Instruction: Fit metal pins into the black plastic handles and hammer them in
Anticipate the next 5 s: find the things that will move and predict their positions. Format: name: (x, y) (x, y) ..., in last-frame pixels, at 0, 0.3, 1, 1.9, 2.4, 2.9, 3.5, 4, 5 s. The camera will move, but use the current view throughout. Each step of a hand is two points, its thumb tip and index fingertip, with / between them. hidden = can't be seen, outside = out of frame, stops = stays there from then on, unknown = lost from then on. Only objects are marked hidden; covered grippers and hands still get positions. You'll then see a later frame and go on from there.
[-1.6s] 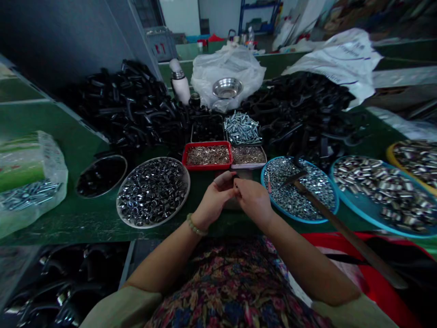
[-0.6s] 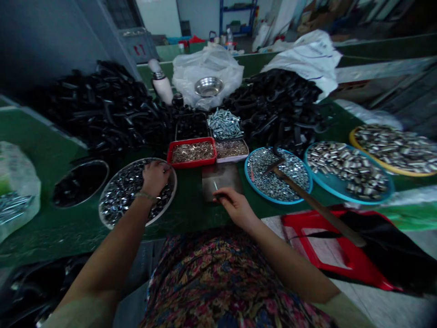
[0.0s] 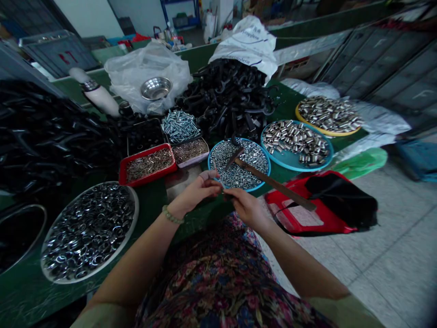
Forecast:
bolt with black knob: (224, 191) (252, 186) (217, 193) (184, 202) (192, 186) (183, 190) (177, 197) (185, 213) (201, 201)
curved black plastic handle: hidden hidden hidden hidden hidden hidden (59, 197) (158, 206) (167, 215)
left hand: (221, 188)/(220, 176) (230, 179)/(235, 179) (202, 190)/(204, 194) (151, 198)/(176, 178) (4, 197)/(5, 197) unknown
right hand: (233, 199)/(223, 191) (256, 189)/(253, 182) (220, 194)/(217, 188) (195, 198)/(195, 193) (195, 190)/(196, 184) (190, 195)/(190, 189) (181, 199)/(181, 195) (188, 215)/(187, 209) (205, 206)/(203, 199)

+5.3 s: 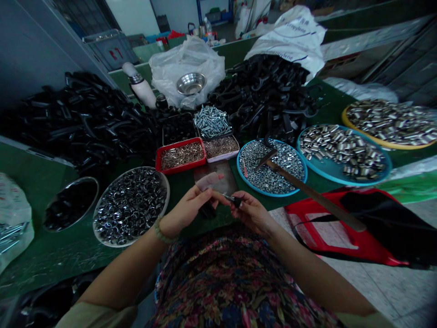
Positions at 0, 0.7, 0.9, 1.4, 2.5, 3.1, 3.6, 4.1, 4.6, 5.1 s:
curved black plastic handle: (207, 209) (210, 197) (211, 199) (214, 202) (215, 184) stops
left hand: (214, 186)/(221, 176) (218, 191)/(211, 182) (224, 193)/(217, 184) (228, 212)/(220, 189) (216, 192)/(218, 179) (217, 192)/(214, 174) stops
right hand: (240, 204)/(235, 198) (235, 209)/(223, 201) (233, 208)/(226, 201) (231, 209)/(230, 199) (189, 148)/(191, 148) (223, 172)/(221, 173) (239, 164)/(239, 164) (242, 155)/(241, 155) (235, 170)/(235, 167) (235, 163)/(235, 164)

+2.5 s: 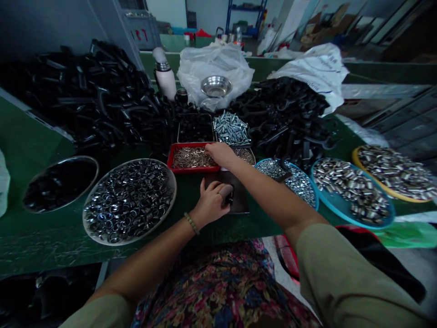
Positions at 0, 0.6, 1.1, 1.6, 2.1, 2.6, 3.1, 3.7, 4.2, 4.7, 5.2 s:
left hand: (227, 204)/(232, 191) (228, 205)/(228, 185) stops
right hand: (207, 152)/(207, 152) (239, 185)/(235, 185) (256, 181)/(255, 180) (261, 172)/(258, 171) (250, 185)/(249, 181) (251, 178)/(250, 178) (270, 182)/(267, 182) (249, 172)/(247, 169) (241, 168)/(240, 169) (236, 187)/(234, 186) (234, 188)/(232, 189)

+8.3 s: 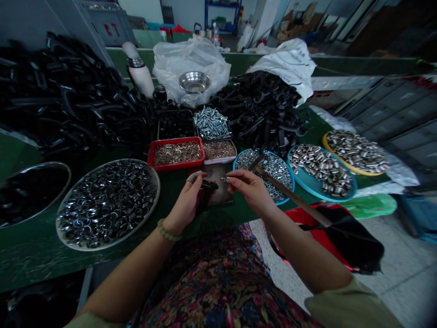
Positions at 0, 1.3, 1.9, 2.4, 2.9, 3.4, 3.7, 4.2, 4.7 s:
curved black plastic handle: (206, 190) (207, 183) (206, 202) (211, 192) (197, 205) (195, 188) (195, 188) (195, 188) (203, 188)
forked black plastic lever: hidden (262, 144) (235, 195) (244, 217) (215, 195) (206, 176) stops
shiny metal sleeve: (225, 179) (198, 168) (207, 177) (205, 181) (202, 186) (214, 184) stops
left hand: (204, 177)/(203, 175) (207, 173)/(205, 170) (212, 182)/(212, 177) (215, 192)/(217, 187) (202, 190)/(203, 180) (189, 167)/(195, 164) (181, 147)/(184, 145) (192, 161)/(193, 156) (200, 179)/(205, 165)
right hand: (230, 180)/(228, 177) (261, 146)/(259, 148) (226, 167)/(225, 181) (214, 178)/(223, 192) (215, 163)/(208, 177) (192, 150)/(191, 151) (195, 148)/(190, 145) (222, 177)/(220, 179) (226, 182)/(222, 172)

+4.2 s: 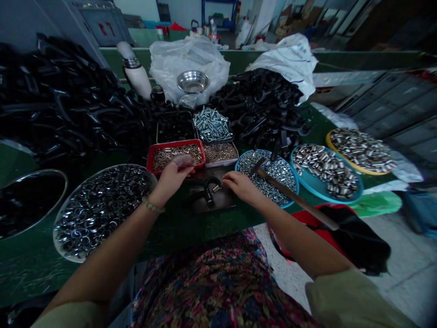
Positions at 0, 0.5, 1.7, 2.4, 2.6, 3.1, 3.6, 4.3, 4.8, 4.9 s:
forked black plastic lever: (210, 182) (210, 182) (208, 180) (222, 194) (221, 193) (220, 192) (221, 195) stops
left hand: (193, 166)/(194, 160) (202, 184)/(206, 168) (200, 198)/(209, 187) (208, 205)/(210, 197) (211, 205)/(212, 196) (210, 205)/(212, 196) (210, 205)/(212, 196) (218, 149)/(217, 151) (217, 145)/(219, 143) (214, 149)/(215, 150)
right hand: (224, 181)/(222, 183) (229, 186)/(224, 176) (270, 176)/(269, 165) (243, 179)/(241, 178) (225, 178)/(225, 180) (220, 182)/(220, 183) (213, 162)/(217, 169) (224, 153)/(225, 153) (225, 153)/(222, 154) (222, 163)/(219, 165)

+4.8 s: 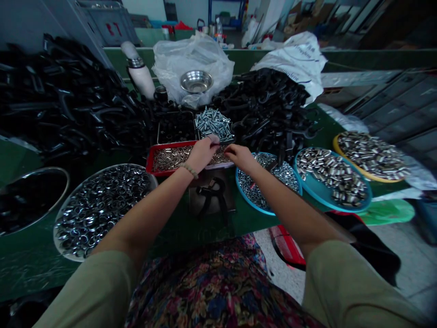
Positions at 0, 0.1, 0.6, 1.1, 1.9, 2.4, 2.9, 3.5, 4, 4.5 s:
wooden-handled hammer: (287, 188) (287, 188) (287, 188) (287, 188) (300, 199) (238, 208) (240, 212) (263, 220) (266, 222) (266, 226)
left hand: (217, 147)/(219, 145) (214, 152)/(215, 152) (204, 184)/(203, 179) (209, 191)/(210, 190) (210, 207)/(213, 197) (208, 206)/(213, 198) (207, 205)/(211, 195) (216, 150)/(216, 152) (216, 147)/(218, 146) (216, 193)/(217, 191)
right hand: (226, 156)/(222, 156) (222, 166)/(219, 167) (213, 178)/(213, 178) (214, 181)/(214, 180) (284, 192)/(282, 183) (237, 196)/(229, 182) (237, 198)/(230, 184) (256, 201)/(250, 188) (256, 201)/(249, 189) (252, 204)/(246, 193)

